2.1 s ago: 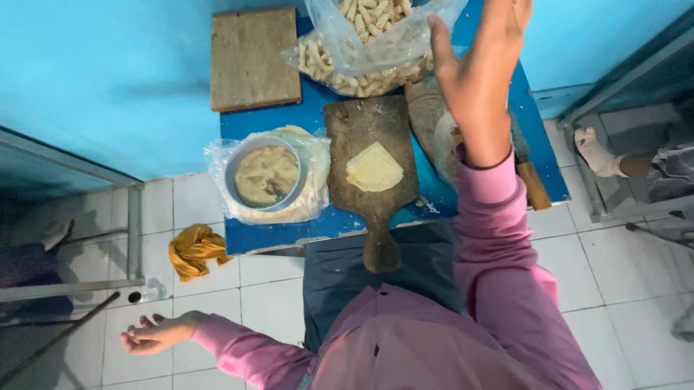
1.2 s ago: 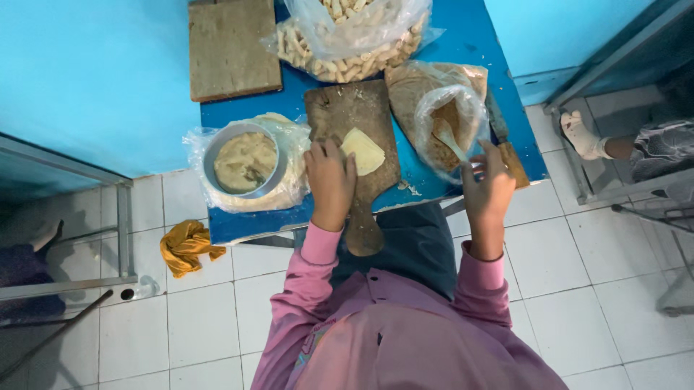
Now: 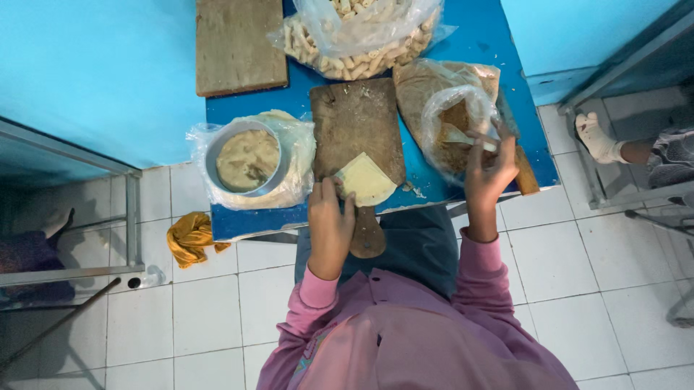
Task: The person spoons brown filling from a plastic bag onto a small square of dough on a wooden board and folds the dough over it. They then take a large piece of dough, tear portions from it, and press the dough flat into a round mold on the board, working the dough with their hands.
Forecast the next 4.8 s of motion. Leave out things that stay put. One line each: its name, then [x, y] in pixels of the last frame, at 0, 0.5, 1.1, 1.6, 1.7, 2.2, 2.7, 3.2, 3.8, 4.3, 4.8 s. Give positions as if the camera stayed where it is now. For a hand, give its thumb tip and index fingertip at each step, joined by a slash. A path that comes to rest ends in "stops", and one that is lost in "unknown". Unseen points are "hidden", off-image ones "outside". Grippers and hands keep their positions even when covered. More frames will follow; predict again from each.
pale plastic spoon: [466, 139] [486, 150] [395, 186] [387, 186] [414, 169] [464, 147] stops
left hand: [351, 196]/[341, 184] [354, 201]/[342, 198] [350, 193]/[343, 186] [353, 195]/[348, 186] [355, 194]/[350, 185] [354, 197]/[359, 188] [360, 200]/[365, 189] [364, 201]/[365, 188] [367, 210]/[364, 200] [365, 199]/[364, 193] [363, 200]/[365, 191]
right hand: [479, 140]/[494, 120] [507, 152]/[526, 135] [414, 185]/[420, 166] [417, 198]/[427, 187] [444, 188]/[463, 177] [415, 185]/[429, 166] [387, 201]/[411, 166] [378, 200]/[391, 181] [387, 206]/[373, 196] [381, 200]/[380, 178] [378, 197]/[372, 180]

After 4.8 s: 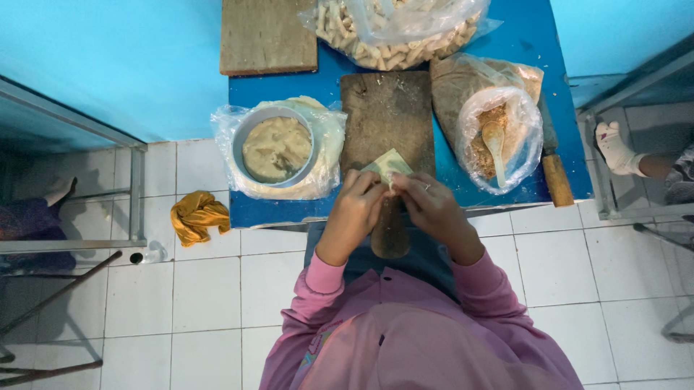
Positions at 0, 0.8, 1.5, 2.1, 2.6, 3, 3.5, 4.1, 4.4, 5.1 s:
pale plastic spoon: [496, 151] [496, 151] [496, 151] [496, 151] [496, 151] [496, 151] [494, 148] [493, 145] [486, 143] [501, 123]
small dough wrapper: [389, 172] [387, 168] [389, 167] [388, 162] [390, 154] [401, 176] [429, 158] hidden hidden hidden
left hand: [383, 197]/[386, 188] [380, 185]/[385, 180] [377, 181]/[378, 173] [377, 173]/[378, 168] [376, 177]/[369, 153] [405, 183]/[392, 153] [385, 184]/[375, 164] [377, 184]/[365, 169] [371, 184]/[367, 170] [368, 181]/[365, 164]
right hand: [398, 194]/[395, 177] [401, 182]/[393, 151] [389, 188]/[391, 167] [393, 184]/[397, 163] [394, 159]/[410, 119] [413, 181]/[424, 135] [441, 158]/[429, 141] [484, 162]/[503, 135] [491, 163]/[507, 135] [506, 132]/[527, 116]

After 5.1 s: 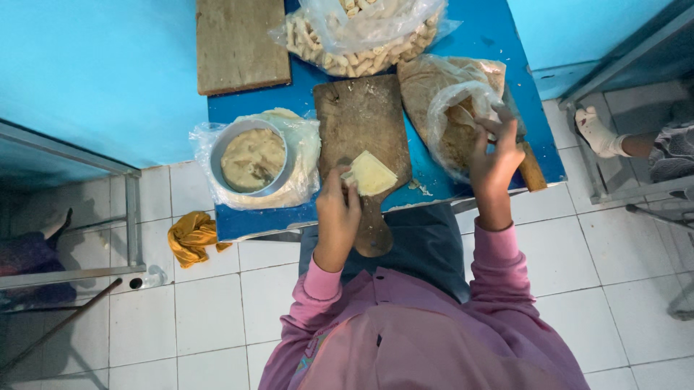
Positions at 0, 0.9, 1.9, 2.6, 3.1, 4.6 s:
pale plastic spoon: [474, 117] [419, 166] [417, 164] [470, 144] stops
small dough wrapper: [371, 174] [366, 172] [369, 170] [365, 165] [359, 161] [360, 159]
left hand: [352, 184]/[347, 168] [353, 185]/[346, 165] [360, 182]/[356, 168] [364, 192]/[370, 184] [363, 193]/[369, 181] [364, 183]/[367, 176]
right hand: [481, 125]/[498, 107] [449, 168]/[465, 153] [450, 171]/[465, 159] [396, 190]/[410, 162] [382, 187]/[400, 156] [376, 180]/[376, 148]

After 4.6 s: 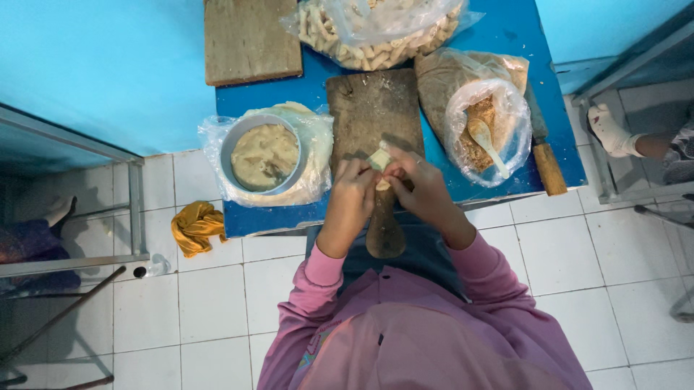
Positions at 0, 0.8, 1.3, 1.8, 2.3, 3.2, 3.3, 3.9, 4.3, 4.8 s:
pale plastic spoon: [487, 145] [487, 145] [487, 145] [487, 145] [487, 145] [487, 145] [487, 144] [485, 137] [484, 137] [433, 160]
small dough wrapper: [380, 161] [378, 160] [378, 162] [375, 161] [395, 147] hidden hidden hidden hidden hidden
left hand: [374, 181]/[377, 173] [372, 174]/[376, 170] [372, 171]/[371, 165] [368, 161]/[370, 143] [378, 168]/[363, 137] [367, 175]/[352, 154] [366, 176]/[351, 158] [365, 174]/[358, 166] [361, 175]/[351, 163] [356, 177]/[343, 150]
right hand: [386, 178]/[388, 145] [390, 172]/[380, 144] [383, 173]/[377, 144] [382, 168]/[380, 142] [402, 151]/[420, 105] [480, 68]/outside [465, 107]/[496, 69] [491, 149]/[510, 130] [500, 141]/[514, 127] [467, 163]/[481, 147]

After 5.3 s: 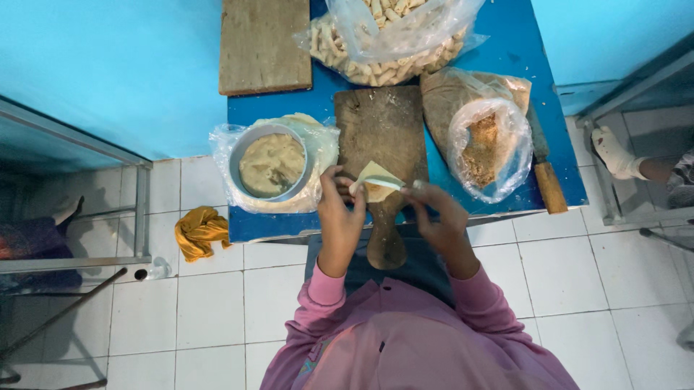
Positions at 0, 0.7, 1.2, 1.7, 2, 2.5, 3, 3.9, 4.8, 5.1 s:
pale plastic spoon: [388, 184] [491, 163] stops
small dough wrapper: [377, 182] [381, 180] [376, 179] [370, 176] [369, 175] [369, 173] [370, 174] [370, 169] [370, 171] [371, 162]
left hand: [361, 184]/[340, 165] [367, 195]/[375, 178] [376, 194]/[377, 187] [375, 196]/[373, 177] [376, 196]/[376, 188] [371, 196]/[375, 187] [370, 187]/[371, 186] [369, 185]/[373, 180] [366, 181]/[366, 175] [364, 177]/[365, 157]
right hand: [413, 197]/[413, 190] [482, 182]/[503, 162] [403, 187]/[418, 151] [385, 193]/[399, 163] [389, 200]/[395, 164] [387, 199]/[384, 163] [386, 184]/[393, 143] [387, 182]/[380, 147] [379, 178]/[373, 154] [381, 181]/[374, 151]

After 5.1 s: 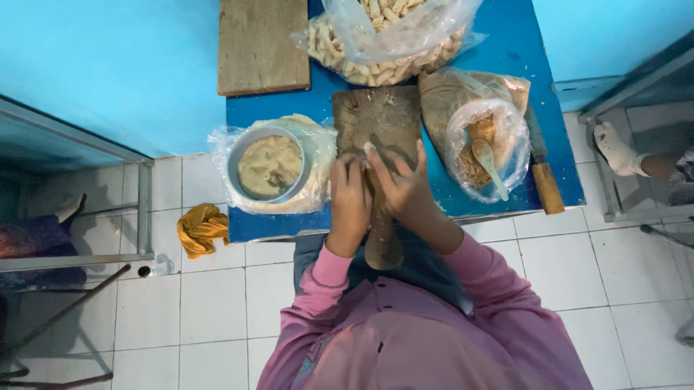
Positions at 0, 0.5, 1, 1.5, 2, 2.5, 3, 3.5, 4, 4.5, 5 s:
small dough wrapper: [368, 165] [362, 153] outside hidden hidden hidden hidden hidden hidden hidden hidden
round blue bowl of paste: [269, 165] [269, 165] [272, 166] [392, 178] [395, 165] stops
clear plastic cover sheet: [274, 171] [274, 171] [274, 171] [274, 171] [274, 171] [279, 208] [298, 252] [298, 256] [305, 256] stops
large round dough sheet: hidden hidden hidden [281, 165] [281, 165] [281, 165] [281, 165] [281, 165] [282, 164] [274, 110] [281, 173]
left hand: [362, 176]/[363, 157] [282, 213]/[260, 211] [306, 189]/[218, 168] [413, 215]/[376, 158] [275, 165]/[226, 145] [252, 260]/[256, 254] [243, 284]/[250, 275] [318, 245]/[309, 224] [321, 234]/[314, 215] [314, 229]/[310, 215] [309, 191]/[291, 165]
right hand: [380, 180]/[373, 150] [379, 164]/[361, 123] [432, 45]/outside [412, 173]/[442, 124] [417, 151]/[442, 97] [315, 154]/[286, 121] [318, 213]/[265, 179] [310, 202]/[261, 186] [311, 209]/[253, 185] [309, 97]/[270, 41] [307, 151]/[301, 89]

